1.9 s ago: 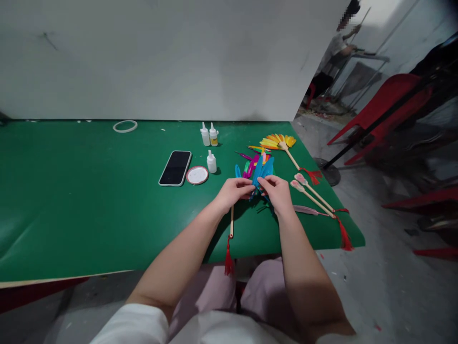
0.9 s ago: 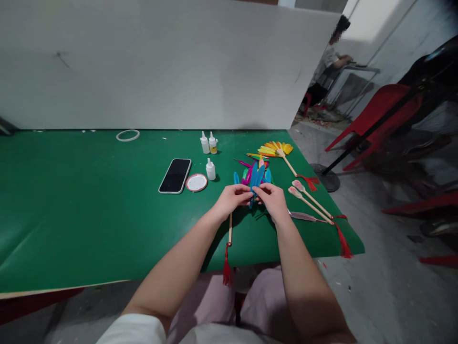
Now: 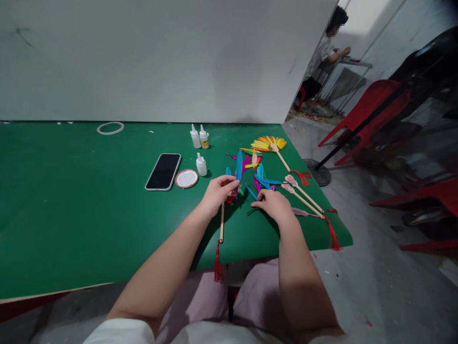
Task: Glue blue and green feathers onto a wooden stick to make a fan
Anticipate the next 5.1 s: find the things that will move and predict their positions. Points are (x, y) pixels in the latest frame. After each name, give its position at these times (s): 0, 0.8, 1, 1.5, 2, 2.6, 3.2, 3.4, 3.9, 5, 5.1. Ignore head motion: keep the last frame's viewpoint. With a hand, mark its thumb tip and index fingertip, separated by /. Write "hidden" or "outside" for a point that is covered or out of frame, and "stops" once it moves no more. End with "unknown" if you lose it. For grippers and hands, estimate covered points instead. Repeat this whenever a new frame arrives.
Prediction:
bunch of blue and green feathers: (240, 166) (242, 170) (242, 169) (245, 172) (235, 166) (243, 172) (252, 176) (253, 175) (298, 168) (285, 170) (279, 170)
green feather: hidden hidden hidden hidden hidden hidden hidden hidden (260, 205) (239, 168) (242, 173)
blue feather: (252, 193) (279, 180) (276, 185) (261, 173) (272, 171) (259, 175) hidden hidden hidden hidden hidden
left hand: (242, 181)/(238, 181) (244, 183)/(241, 184) (245, 184)/(241, 185) (246, 187)/(244, 188) (238, 180)/(235, 180) (244, 186)/(241, 186) (248, 192)/(245, 190) (248, 192)/(245, 191) (255, 201)/(249, 199) (241, 184)/(237, 183) (247, 187)/(240, 186)
right hand: (254, 203)/(261, 203) (254, 180)/(252, 179) (254, 183)/(254, 175) (252, 182)/(249, 185) (273, 170)/(265, 170) (254, 179)/(259, 187) (250, 181)/(255, 186) (250, 181)/(254, 185) (291, 170)/(293, 178) (280, 173)/(281, 179) (275, 173)/(278, 180)

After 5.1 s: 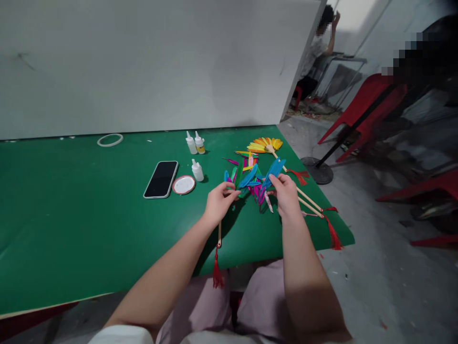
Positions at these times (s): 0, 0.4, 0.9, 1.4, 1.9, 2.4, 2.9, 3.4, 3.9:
bunch of blue and green feathers: (274, 172) (255, 177) (253, 175) (251, 173) (252, 173) (251, 173) (279, 166) (302, 162) (308, 161)
green feather: (237, 177) (246, 182) (243, 178) hidden hidden hidden hidden hidden hidden
left hand: (242, 191)/(236, 190) (249, 197)/(243, 194) (250, 199)/(243, 199) (248, 195)/(242, 198) (249, 199)/(247, 196) (248, 198)/(246, 197) (238, 188)/(239, 188) (251, 187)/(247, 182) (249, 170)/(249, 175)
right hand: (269, 175)/(273, 181) (252, 180)/(259, 188) (249, 181)/(253, 188) (240, 188)/(245, 196) (243, 186)/(245, 193) (241, 188)/(244, 195) (263, 176)/(262, 180) (284, 170)/(282, 172) (288, 169)/(285, 171)

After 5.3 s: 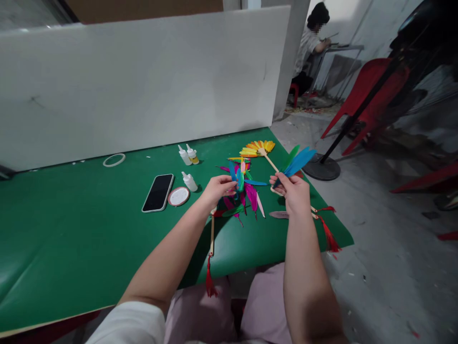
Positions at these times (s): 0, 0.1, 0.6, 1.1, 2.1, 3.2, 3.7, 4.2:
bunch of blue and green feathers: (297, 162) (285, 164) (277, 164) (276, 164) (271, 167) (253, 171) (258, 163) (250, 167)
pile of loose colored feathers: (245, 189) (245, 189) (243, 189) (245, 187) (238, 189) (239, 191) (237, 197) (237, 197)
left hand: (239, 182)/(237, 182) (241, 178)/(237, 180) (230, 180)/(226, 168) (237, 191)/(237, 190) (224, 195)/(224, 187) (231, 199)/(233, 192) (232, 176)/(228, 177) (244, 174)/(239, 175)
right hand: (277, 172)/(276, 175) (267, 176)/(267, 180) (264, 177)/(264, 181) (264, 178)/(263, 181) (266, 179)/(268, 186) (253, 181)/(260, 188) (249, 178)/(253, 182) (242, 183)/(245, 185)

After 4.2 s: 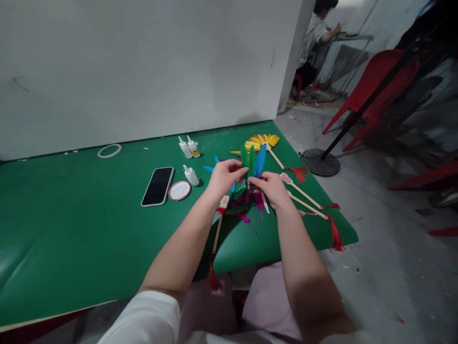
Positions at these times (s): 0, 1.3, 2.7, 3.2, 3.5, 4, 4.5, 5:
bunch of blue and green feathers: (257, 161) (313, 154) (249, 167) (252, 166) (251, 166) (254, 168) (269, 161) (256, 167)
left hand: (250, 169)/(244, 170) (252, 175)/(253, 171) (240, 170)/(239, 148) (240, 166)/(240, 149) (244, 166)/(243, 150) (246, 166)/(245, 148) (236, 184)/(235, 170) (247, 170)/(242, 170)
right hand: (248, 178)/(250, 180) (290, 162)/(290, 165) (245, 184)/(246, 183) (247, 181)/(247, 179) (244, 182)/(245, 179) (245, 184)/(247, 182) (257, 175)/(258, 174) (247, 182)/(248, 178)

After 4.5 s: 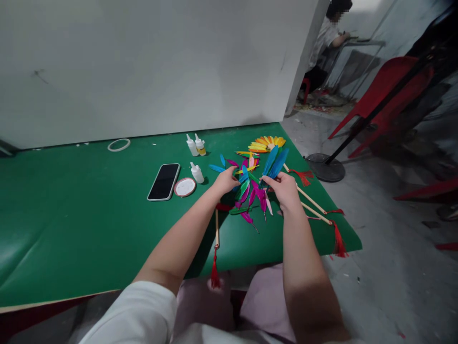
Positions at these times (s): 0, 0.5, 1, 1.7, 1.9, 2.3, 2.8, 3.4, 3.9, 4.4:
bunch of blue and green feathers: (275, 162) (262, 168) (261, 169) (272, 166) (277, 165) (285, 167) (290, 167) (293, 165) (294, 164) (289, 166)
red feather: (224, 207) (224, 207) (224, 207) (224, 207) (216, 205) (215, 199) (249, 196) (256, 191) stops
pile of loose colored feathers: (250, 188) (250, 188) (250, 188) (250, 188) (250, 188) (250, 188) (248, 187) (263, 187) stops
left hand: (241, 184)/(240, 170) (253, 170)/(248, 170) (252, 170)/(252, 165) (231, 175)/(227, 165) (218, 205)/(217, 190) (233, 219)/(230, 201) (269, 217)/(256, 196) (243, 182)/(242, 174) (250, 158)/(248, 152) (262, 139)/(261, 136)
right hand: (263, 176)/(263, 175) (252, 182)/(253, 179) (252, 181)/(253, 178) (260, 177)/(261, 177) (264, 175)/(265, 174) (271, 178)/(272, 177) (275, 176)/(276, 174) (278, 175)/(278, 175) (278, 173)/(279, 172) (273, 174)/(273, 174)

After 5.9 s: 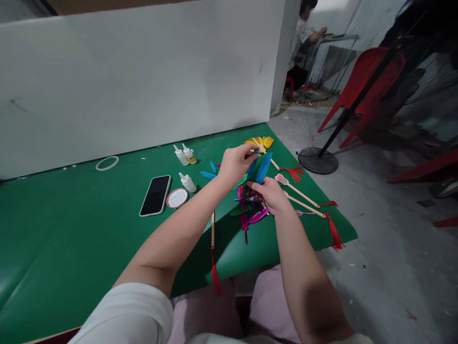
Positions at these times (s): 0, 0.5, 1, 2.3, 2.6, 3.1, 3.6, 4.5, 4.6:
bunch of blue and green feathers: (259, 170) (265, 167) (275, 165) (251, 174) (249, 179) (290, 166) (250, 184) (183, 226) (184, 226)
wooden stick with red tassel: (213, 228) (213, 228) (213, 228) (213, 228) (213, 228) (213, 228) (208, 226) (204, 232) (204, 232)
left hand: (257, 156)/(259, 149) (250, 153)/(252, 145) (247, 201)/(247, 202) (252, 188)/(241, 186) (251, 193)/(242, 190) (265, 238)/(258, 214) (217, 216)/(221, 211) (183, 217)/(184, 204) (181, 215)/(185, 204)
right hand: (246, 183)/(247, 183) (250, 179)/(252, 180) (256, 176)/(256, 178) (245, 193)/(245, 192) (242, 199)/(243, 198) (270, 176)/(269, 173) (234, 199)/(235, 196) (182, 225)/(192, 224) (186, 222)/(196, 223)

